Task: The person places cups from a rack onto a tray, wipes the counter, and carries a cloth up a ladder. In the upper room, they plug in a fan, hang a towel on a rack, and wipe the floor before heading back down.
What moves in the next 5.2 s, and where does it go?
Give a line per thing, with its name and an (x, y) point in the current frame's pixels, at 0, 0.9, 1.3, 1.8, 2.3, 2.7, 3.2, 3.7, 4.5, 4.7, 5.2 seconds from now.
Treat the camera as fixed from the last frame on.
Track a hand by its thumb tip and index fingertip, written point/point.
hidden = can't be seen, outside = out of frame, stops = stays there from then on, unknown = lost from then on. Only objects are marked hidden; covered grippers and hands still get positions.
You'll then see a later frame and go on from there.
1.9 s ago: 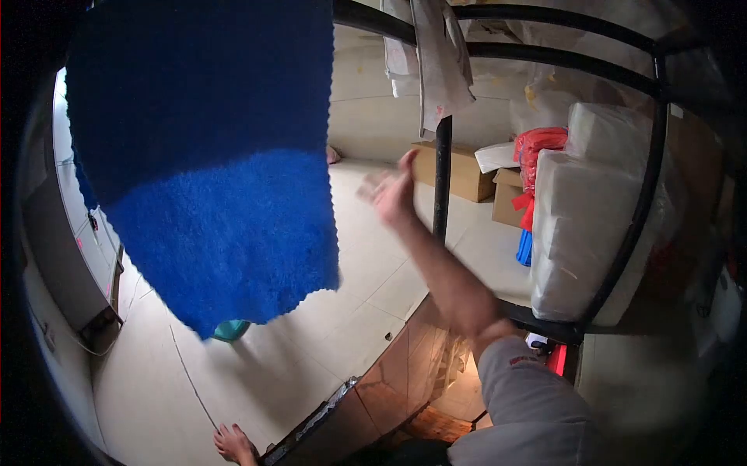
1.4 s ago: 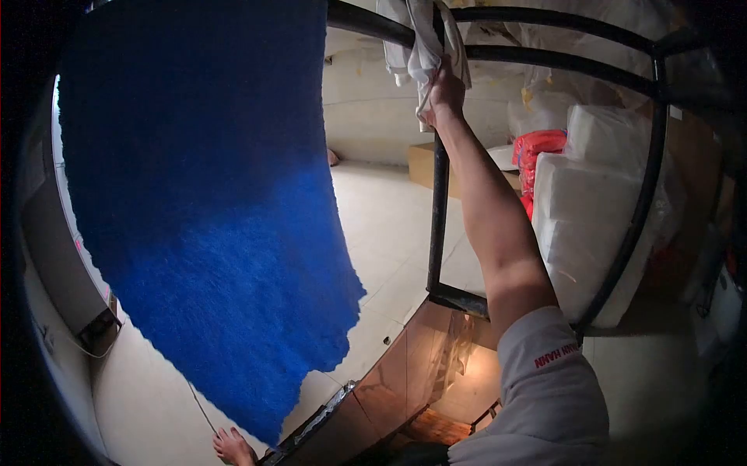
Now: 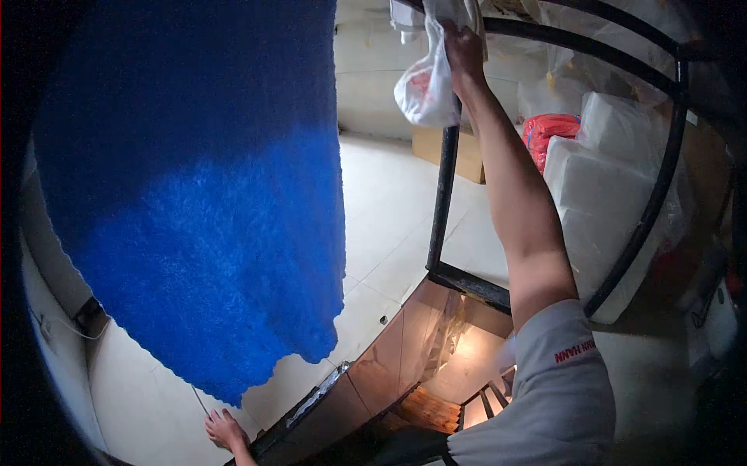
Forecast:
white towel with red print: (434, 70) (469, 445) (432, 433) (245, 377) hidden hidden hidden hidden hidden hidden hidden
blue microfiber cloth: (198, 192) (198, 192) (198, 192) (198, 192) (198, 192) (182, 145) (212, 135) (255, 382) (301, 386) (267, 394) (287, 367)
left hand: (223, 413)/(212, 413) (226, 416)/(218, 418) (222, 406)/(212, 401) outside/(137, 451) unknown
right hand: (443, 18)/(441, 33) (465, 436)/(424, 426) (364, 411)/(331, 398) (269, 385)/(222, 318) unknown

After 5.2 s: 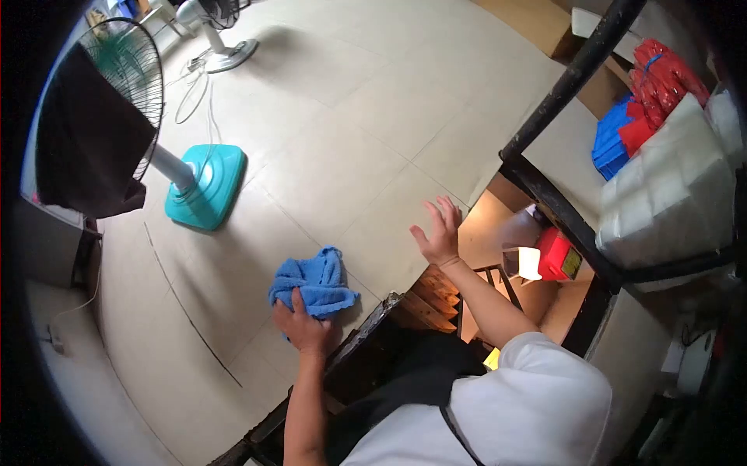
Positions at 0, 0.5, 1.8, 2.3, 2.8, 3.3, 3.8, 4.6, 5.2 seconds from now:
blue microfiber cloth: (313, 285) (311, 285) (313, 304) (313, 304) (298, 290) (302, 296) (474, 278) (445, 252) (450, 223)
dark gray towel: (88, 140) (88, 140) (116, 104) (145, 97) (145, 97) (145, 97) (145, 97) hidden hidden
left hand: (327, 311)/(298, 290) (327, 314)/(296, 293) (175, 23)/(169, 23) (333, 280)/(304, 247) (331, 300)/(309, 290) (334, 306)/(316, 313) (476, 273)/(471, 263) (453, 246)/(449, 243) (449, 208)/(448, 208)
right hand: (413, 228)/(430, 203) (549, 227)/(564, 197) (549, 220)/(564, 194) (548, 215)/(562, 190) (545, 211)/(557, 187) (555, 213)/(565, 199) (568, 221)/(583, 216) (554, 225)/(563, 221) (554, 221)/(559, 222)

